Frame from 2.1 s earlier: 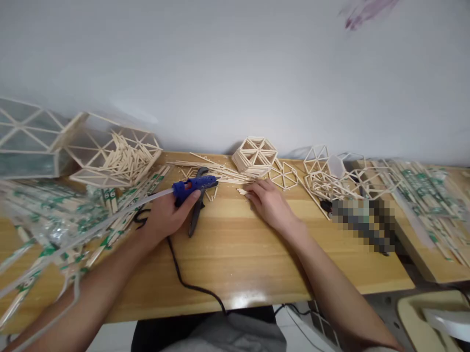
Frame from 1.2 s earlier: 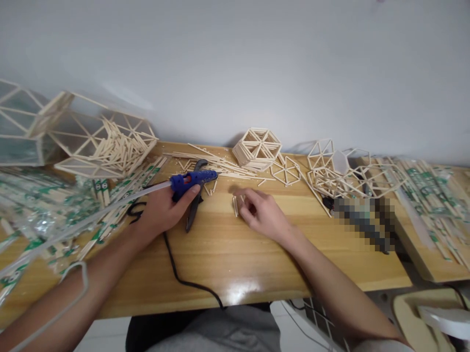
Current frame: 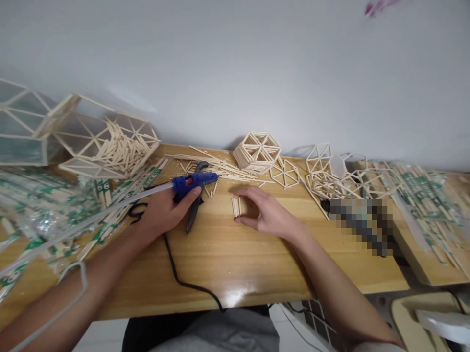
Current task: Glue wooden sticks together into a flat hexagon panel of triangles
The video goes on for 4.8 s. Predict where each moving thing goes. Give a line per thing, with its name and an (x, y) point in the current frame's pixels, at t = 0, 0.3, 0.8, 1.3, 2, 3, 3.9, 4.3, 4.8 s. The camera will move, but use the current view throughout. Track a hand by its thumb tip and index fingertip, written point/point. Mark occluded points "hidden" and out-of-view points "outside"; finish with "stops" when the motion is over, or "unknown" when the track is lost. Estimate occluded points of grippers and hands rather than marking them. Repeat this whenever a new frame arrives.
short wooden stick: hidden hidden hidden (242, 212) (241, 211) (241, 199) (223, 208) stops
left hand: (198, 188)/(192, 195) (198, 188)/(191, 196) (198, 188)/(190, 196) (198, 189)/(189, 198) (197, 189)/(189, 198) (198, 190)/(191, 200) (218, 205)/(210, 208) (217, 205)/(211, 204) (216, 205)/(209, 204)
right hand: (237, 219)/(232, 197) (235, 219)/(230, 200) (229, 228)/(226, 206) (233, 226)/(226, 208) (236, 226)/(234, 206) (240, 204)/(238, 195) (224, 213)/(222, 211) stops

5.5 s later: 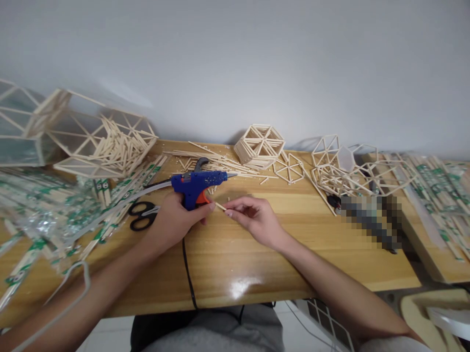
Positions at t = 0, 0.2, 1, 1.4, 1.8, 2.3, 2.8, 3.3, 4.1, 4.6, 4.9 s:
blue hot glue gun: (196, 184) (197, 184) (195, 182) (189, 179) (182, 173) (191, 180) (194, 182) (195, 183) (176, 173) (188, 173) (192, 178)
short wooden stick: (222, 207) (222, 207) (224, 204) (227, 200) (237, 190) (239, 188) (237, 190) (237, 190) (247, 183) (254, 197) (254, 202)
left hand: (214, 202)/(207, 205) (215, 203)/(206, 208) (215, 202)/(209, 201) (211, 195)/(197, 203) (202, 185)/(193, 187) (197, 181)/(197, 195) (198, 183)/(194, 199) (199, 184)/(193, 202) (188, 185)/(176, 194) (189, 181)/(179, 197) (210, 200)/(203, 203)
right hand: (224, 213)/(222, 210) (224, 213)/(222, 210) (225, 212)/(223, 208) (229, 207)/(227, 203) (238, 197)/(236, 191) (240, 193)/(237, 188) (238, 195)/(235, 192) (237, 195)/(234, 192) (244, 190)/(248, 187) (255, 203)/(252, 197) (256, 207)/(253, 204)

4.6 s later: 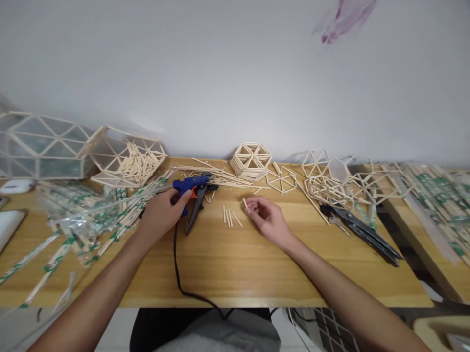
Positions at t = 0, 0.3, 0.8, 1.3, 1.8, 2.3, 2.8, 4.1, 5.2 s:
short wooden stick: (245, 204) (245, 209) (243, 217) (244, 220) (255, 208) (244, 216) (238, 223) stops
short wooden stick: (225, 214) (225, 214) (225, 212) (224, 228) (236, 221) (225, 219) (228, 225) (229, 224) (234, 225)
left hand: (189, 190)/(182, 204) (206, 207)/(201, 209) (221, 217)/(219, 218) (214, 233)/(214, 240) (215, 224)/(226, 231) (216, 223)/(221, 223) (216, 231)/(224, 228) (211, 230)/(223, 227) (223, 241)/(235, 233)
right hand: (245, 210)/(244, 205) (247, 214)/(244, 211) (242, 224)/(243, 223) (244, 226)/(245, 226) (251, 208)/(254, 209) (246, 219)/(242, 218) (243, 225)/(235, 225) (243, 227)/(234, 227) (241, 226)/(239, 229)

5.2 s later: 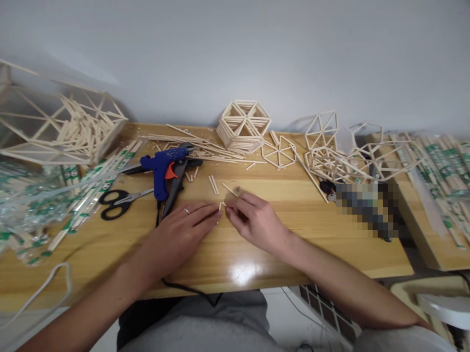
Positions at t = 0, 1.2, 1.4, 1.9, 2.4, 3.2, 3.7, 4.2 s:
blue hot glue gun: (162, 163) (162, 163) (162, 163) (162, 163) (162, 163) (160, 152) (180, 171) (182, 173)
short wooden stick: (230, 190) (230, 190) (230, 190) (230, 190) (232, 190) (241, 187) (237, 189) (237, 188)
left hand: (207, 225)/(222, 216) (208, 226)/(224, 217) (208, 226)/(222, 216) (209, 226)/(223, 217) (153, 184)/(148, 190) (176, 169)/(176, 174) (188, 180)/(184, 191) (190, 181)/(181, 196)
right hand: (229, 209)/(226, 212) (229, 208)/(228, 214) (229, 207)/(228, 214) (229, 208)/(229, 215) (234, 196)/(231, 191) (245, 187)/(239, 188) (237, 190)/(236, 189) (238, 190)/(235, 190)

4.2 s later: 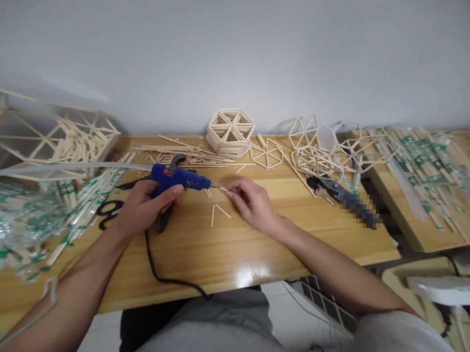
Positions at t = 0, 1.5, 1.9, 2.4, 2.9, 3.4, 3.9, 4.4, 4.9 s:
blue hot glue gun: (175, 180) (201, 186) (204, 188) (204, 188) (204, 188) (204, 188) (204, 188) (204, 188) (200, 188)
short wooden stick: (225, 190) (218, 226) (218, 226) (218, 227) (217, 227) (218, 227) (218, 227) (218, 227) (222, 226)
left hand: (182, 187)/(175, 202) (211, 211)/(201, 206) (213, 215)/(200, 207) (213, 214)/(199, 207) (212, 215)/(199, 206) (213, 214)/(200, 204) (212, 215)/(199, 205) (212, 215)/(199, 205) (210, 208)/(200, 202)
right hand: (228, 192)/(226, 192) (226, 227)/(220, 234) (224, 228)/(221, 232) (223, 228)/(222, 231) (224, 229)/(223, 230) (224, 228)/(222, 230) (223, 228)/(222, 231) (222, 228)/(223, 231) (223, 230)/(218, 223)

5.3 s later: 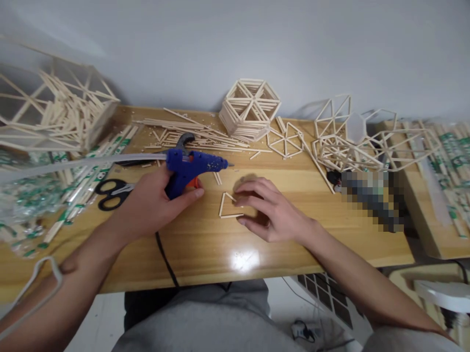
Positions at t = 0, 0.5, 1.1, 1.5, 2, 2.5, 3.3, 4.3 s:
blue hot glue gun: (192, 165) (202, 202) (210, 200) (213, 200) (212, 200) (203, 199) (164, 152) (169, 158)
left hand: (201, 188)/(192, 185) (208, 209)/(196, 216) (214, 209)/(193, 221) (215, 209)/(196, 221) (214, 209)/(193, 223) (202, 209)/(186, 217) (176, 162)/(159, 173) (228, 214)/(227, 209)

